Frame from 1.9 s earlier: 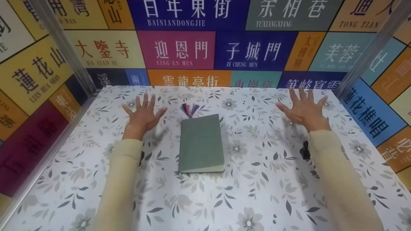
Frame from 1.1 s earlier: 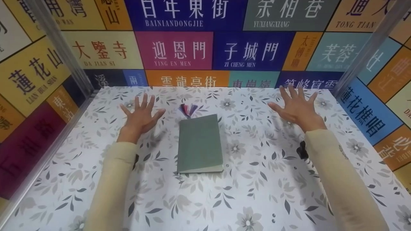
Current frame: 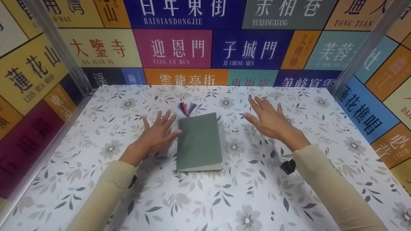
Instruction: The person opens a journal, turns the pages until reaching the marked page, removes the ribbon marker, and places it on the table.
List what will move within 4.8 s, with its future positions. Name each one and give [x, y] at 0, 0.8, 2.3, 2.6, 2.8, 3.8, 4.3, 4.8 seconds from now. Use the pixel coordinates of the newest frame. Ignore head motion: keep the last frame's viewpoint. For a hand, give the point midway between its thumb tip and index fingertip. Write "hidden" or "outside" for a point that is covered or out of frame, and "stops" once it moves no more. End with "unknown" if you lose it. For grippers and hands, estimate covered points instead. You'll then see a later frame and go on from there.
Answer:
green journal: [199, 142] [199, 142] [199, 141] [199, 141] [198, 141] [194, 141] [186, 141] [180, 141]
left hand: [183, 120] [198, 136] [202, 142] [203, 136] [202, 127] [183, 118] [162, 116] [148, 121]
right hand: [251, 103] [235, 121] [219, 132] [215, 126] [212, 124] [201, 137] [201, 147] [202, 152]

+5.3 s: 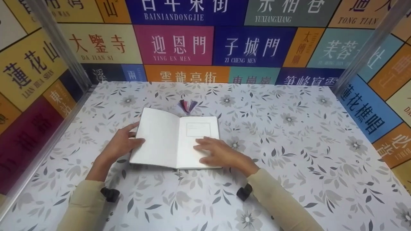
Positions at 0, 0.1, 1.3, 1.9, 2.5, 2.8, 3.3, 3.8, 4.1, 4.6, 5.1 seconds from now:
left hand: [146, 127] [147, 129] [182, 140] [185, 141] [185, 141] [185, 141] [186, 141] [186, 141] [185, 141] [179, 142] [157, 132]
right hand: [202, 151] [202, 151] [208, 149] [212, 155] [215, 153] [219, 149] [223, 126] [220, 130] [219, 129] [212, 122] [197, 120]

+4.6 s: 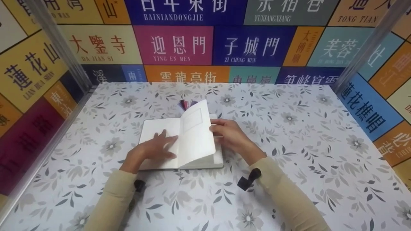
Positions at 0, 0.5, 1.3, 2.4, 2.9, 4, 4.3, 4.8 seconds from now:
left hand: [179, 142] [158, 132] [147, 115] [170, 143] [175, 142] stops
right hand: [212, 122] [197, 120] [182, 147] [183, 150] [185, 151] [206, 157] [206, 156] [211, 152]

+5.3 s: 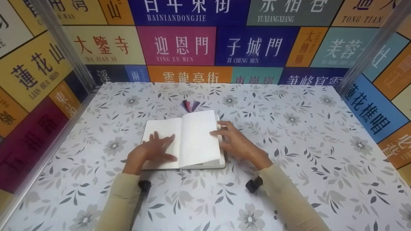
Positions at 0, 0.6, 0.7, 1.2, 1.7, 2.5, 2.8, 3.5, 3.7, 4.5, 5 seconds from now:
left hand: [179, 143] [179, 142] [179, 142] [178, 142] [173, 142] [153, 118] [151, 114] [167, 141] [170, 142] [173, 142] [173, 142]
right hand: [218, 136] [218, 129] [218, 129] [216, 128] [206, 121] [184, 130] [180, 144] unknown

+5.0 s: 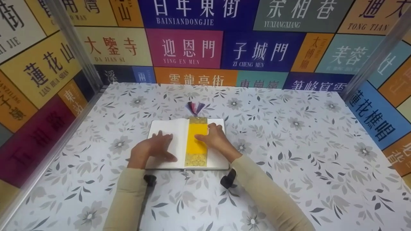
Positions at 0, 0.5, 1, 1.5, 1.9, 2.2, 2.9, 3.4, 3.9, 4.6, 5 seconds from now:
yellow bookmark with blue tassel: [197, 142] [198, 142] [197, 140] [195, 141] [200, 134] [207, 121] [244, 104] [244, 124] [246, 135] [246, 139] [246, 140]
right hand: [206, 128] [207, 131] [204, 134] [204, 132] [208, 122] [217, 109] [255, 97] [255, 117] [257, 128] [256, 134] [258, 133]

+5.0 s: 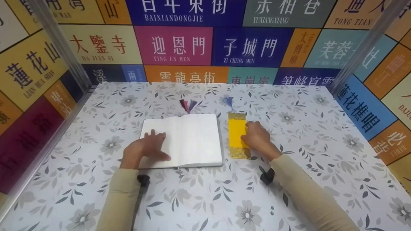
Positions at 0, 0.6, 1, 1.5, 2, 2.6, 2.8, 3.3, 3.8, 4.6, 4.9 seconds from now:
right hand: [250, 128] [230, 120] [214, 128] [202, 145] [204, 155] [211, 149] [213, 142] [220, 119] [218, 126] [216, 124] [210, 119]

